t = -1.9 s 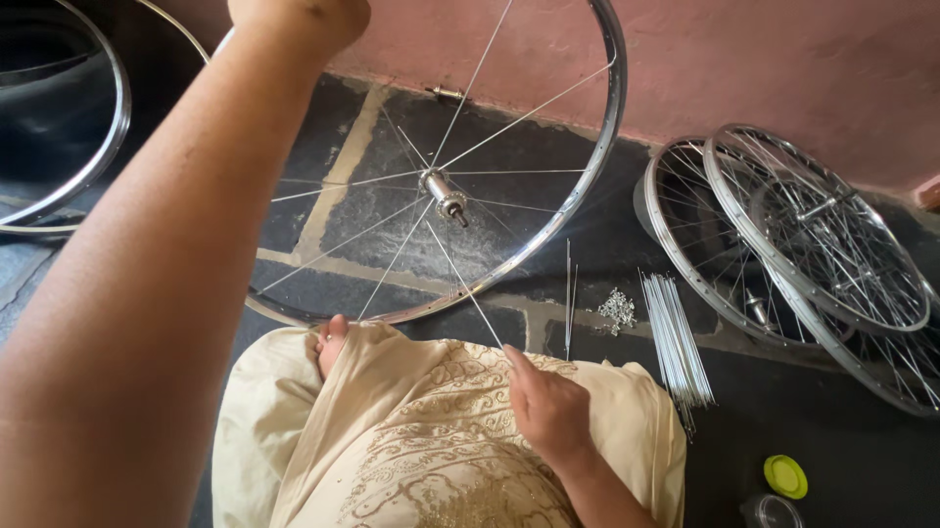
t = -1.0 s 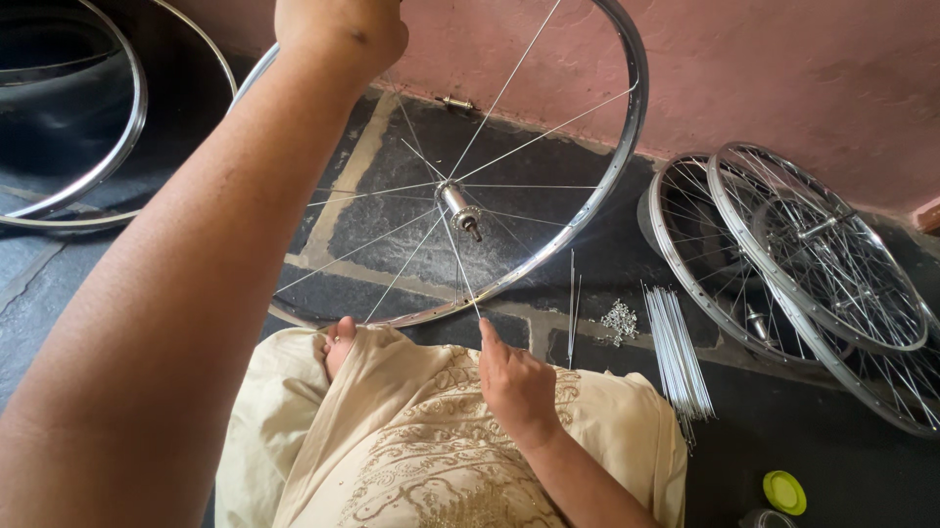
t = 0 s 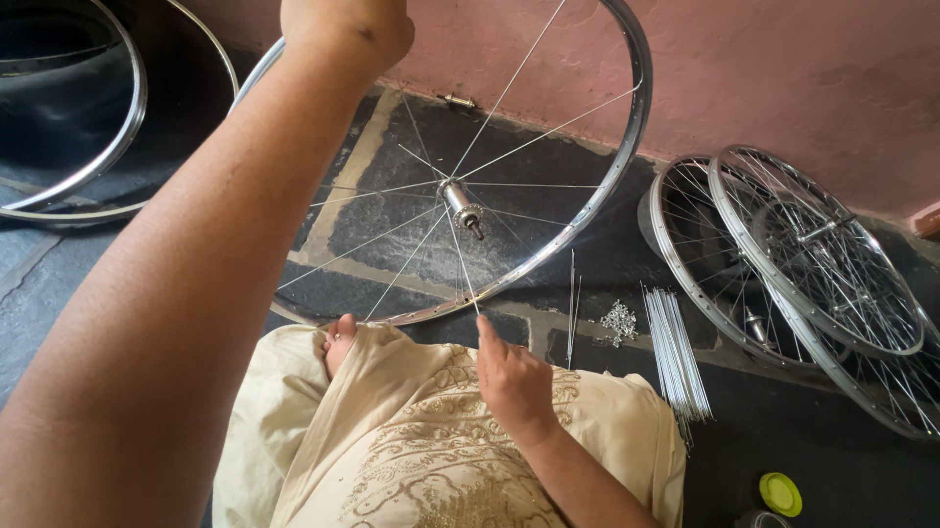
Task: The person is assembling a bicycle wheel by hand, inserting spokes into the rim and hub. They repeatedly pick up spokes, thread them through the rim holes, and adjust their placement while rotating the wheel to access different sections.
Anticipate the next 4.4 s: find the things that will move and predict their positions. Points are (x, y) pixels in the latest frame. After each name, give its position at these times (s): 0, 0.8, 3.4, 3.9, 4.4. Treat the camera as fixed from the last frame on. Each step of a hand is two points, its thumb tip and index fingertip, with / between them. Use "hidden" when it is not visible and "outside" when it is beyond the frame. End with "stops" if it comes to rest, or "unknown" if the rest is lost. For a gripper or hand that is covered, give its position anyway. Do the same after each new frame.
partly laced bicycle wheel: (455, 198) (459, 193) (477, 235) (466, 211) (457, 191)
left hand: (387, 21)/(386, 19) (391, 17)/(391, 17) (557, 58)/(526, 78) unknown
right hand: (482, 341)/(481, 316) (483, 341)/(484, 312) (529, 427)/(518, 403) (511, 323)/(539, 291) (537, 307)/(532, 274)

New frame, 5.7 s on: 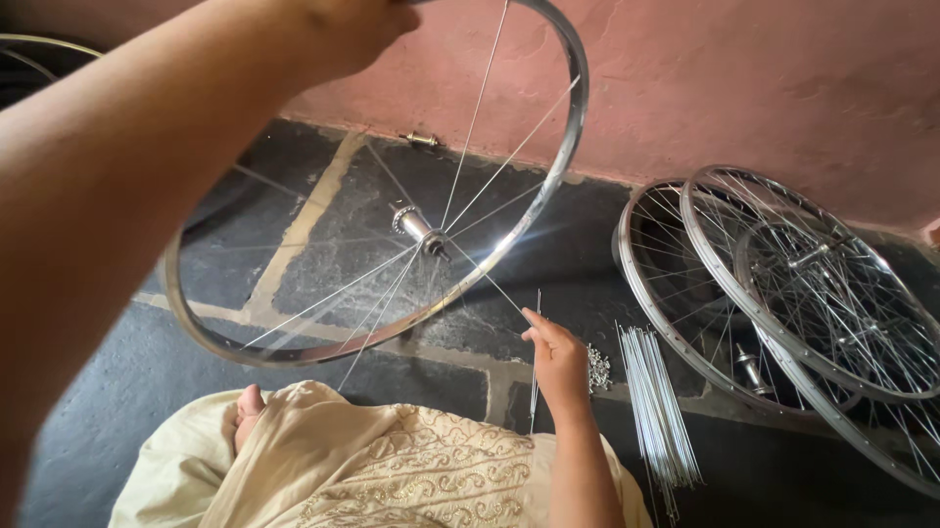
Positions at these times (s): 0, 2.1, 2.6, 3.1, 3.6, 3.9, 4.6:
right hand: (533, 332)/(526, 311) (367, 272)/(386, 267) (609, 273)/(579, 246) (402, 307)/(396, 277) (481, 177)/(475, 170) (487, 156)/(492, 127) (481, 162)/(494, 176)

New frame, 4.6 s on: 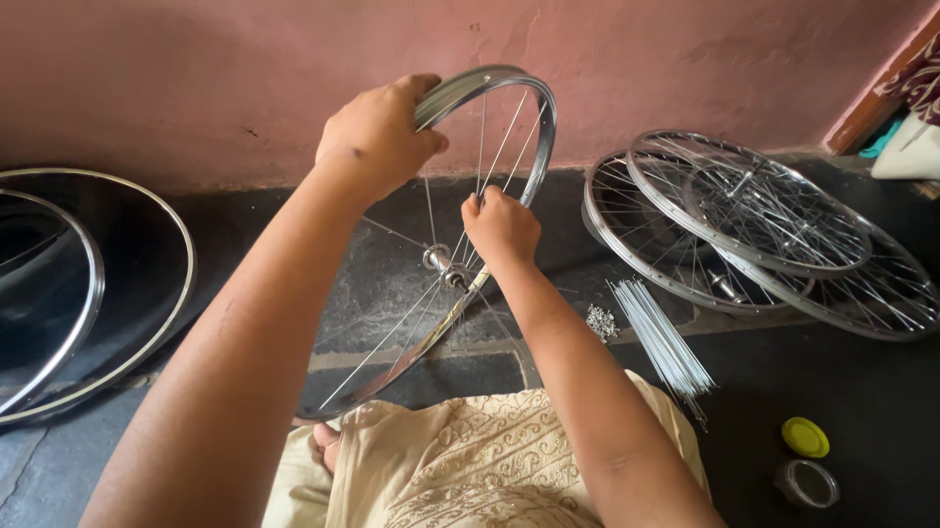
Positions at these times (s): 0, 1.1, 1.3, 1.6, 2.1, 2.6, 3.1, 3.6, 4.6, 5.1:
partly laced bicycle wheel: (441, 260) (440, 253) (441, 256) (441, 250) (434, 242) (424, 246) (447, 278) (457, 276) stops
small metal spoke nipple: hidden hidden hidden hidden hidden hidden hidden hidden (600, 364) (540, 299)
left hand: (440, 142)/(429, 77) (410, 276)/(426, 234) (378, 333)/(393, 277) (358, 344)/(367, 284) (332, 324)/(341, 271) (327, 342)/(337, 302) (498, 337)/(483, 306) (502, 334)/(521, 323) (505, 318)/(514, 317) (510, 313)/(518, 306)
right hand: (471, 196)/(484, 205) (437, 266)/(427, 258) (481, 294)/(470, 288) (574, 308)/(570, 302) (574, 332)/(568, 329) (565, 317)/(562, 310) (509, 494)/(508, 482) (500, 487)/(501, 473) (611, 373)/(610, 358) (541, 326)/(527, 309)

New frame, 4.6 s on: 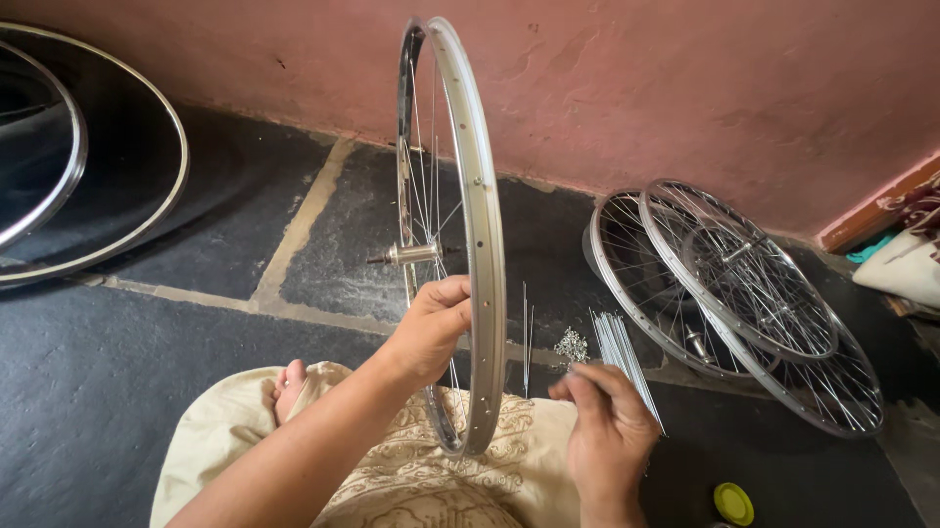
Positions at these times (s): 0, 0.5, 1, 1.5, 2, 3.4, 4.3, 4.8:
partly laced bicycle wheel: (444, 249) (450, 250) (447, 249) (451, 248) (455, 246) stops
small metal spoke nipple: (562, 370) (528, 288) hidden hidden hidden hidden hidden hidden
left hand: (486, 302)/(494, 305) (491, 300)/(501, 296) (492, 298)/(504, 293) (495, 295)/(506, 294) (498, 306)/(510, 300) (504, 313)/(525, 303) (504, 314)/(521, 307) (501, 314)/(512, 316)
right hand: (570, 382)/(573, 366) (521, 314)/(513, 293) (510, 308)/(513, 292) (511, 310)/(513, 293) (517, 330)/(514, 305) (525, 351)/(524, 313) (517, 403)/(536, 360) (513, 401)/(528, 358)

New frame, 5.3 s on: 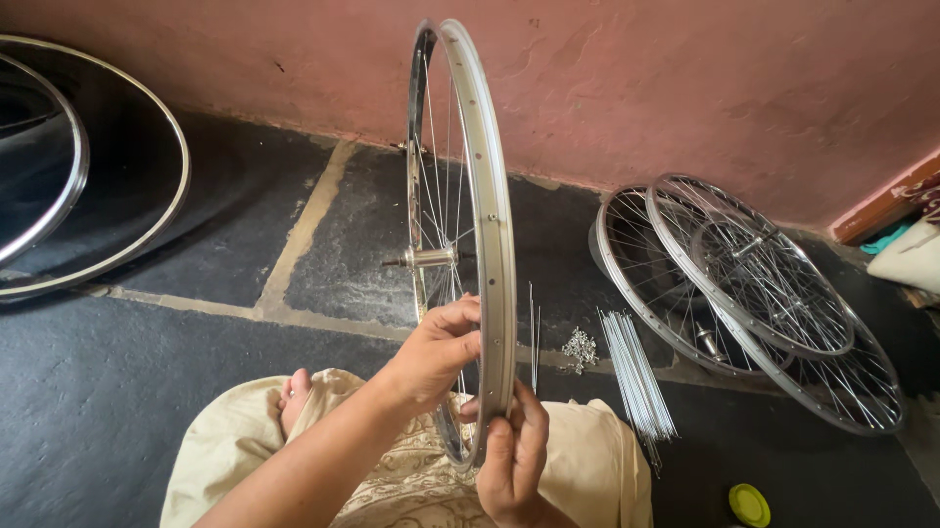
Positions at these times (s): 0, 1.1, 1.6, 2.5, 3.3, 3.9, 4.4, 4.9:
partly laced bicycle wheel: (451, 254) (452, 256) (416, 249) (412, 228) (413, 227) (420, 233) (414, 226) (410, 245)
left hand: (484, 337)/(495, 333) (481, 311)/(502, 302) (424, 169)/(406, 59) (413, 133)/(419, 47) (428, 136)/(419, 51) (420, 152)/(414, 79) (386, 258)/(370, 177) (399, 273)/(420, 240)
right hand: (501, 425)/(512, 380) (501, 425)/(510, 379) (402, 451)/(417, 379) (411, 310)/(410, 272) (427, 218)/(421, 188) (430, 212)/(442, 225) (429, 236)/(430, 223) (414, 265)/(407, 250)

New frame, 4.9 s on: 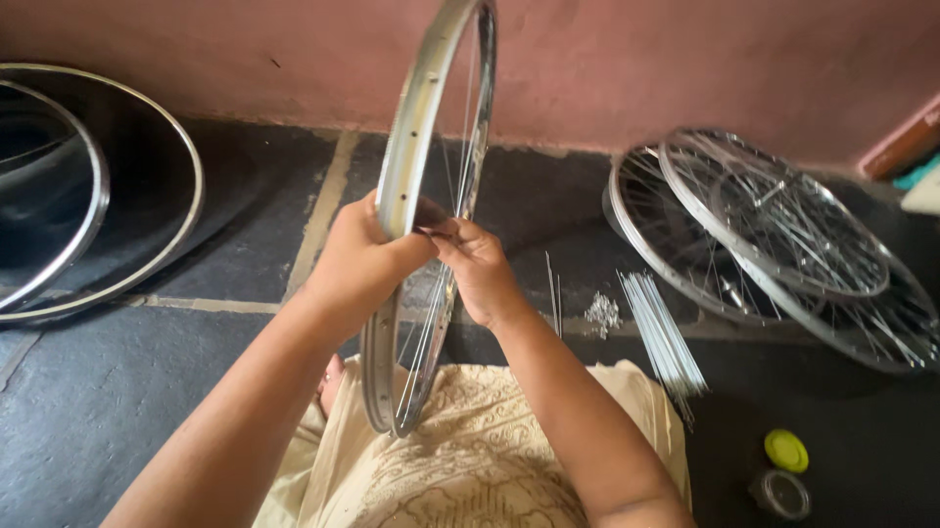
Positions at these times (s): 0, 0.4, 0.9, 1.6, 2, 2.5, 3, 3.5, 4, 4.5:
partly laced bicycle wheel: (426, 223) (423, 232) (451, 213) (458, 215) (465, 228) (477, 234) (479, 232) (453, 235) stops
left hand: (419, 251)/(436, 217) (380, 362)/(398, 297) (385, 330)/(389, 231) (399, 336)/(420, 260) (490, 307)/(478, 246) (503, 305)/(531, 296) (512, 291)/(519, 307) (492, 311)/(496, 312) (501, 297)/(507, 300) (500, 294)/(507, 290)
right hand: (431, 243)/(423, 230) (507, 276)/(507, 261) (588, 337)/(594, 329) (566, 301)/(566, 297) (517, 418)/(512, 416) (469, 447)/(469, 433) (470, 465)/(469, 450) (478, 450)/(479, 434) (578, 365)/(577, 349) (524, 307)/(523, 289)

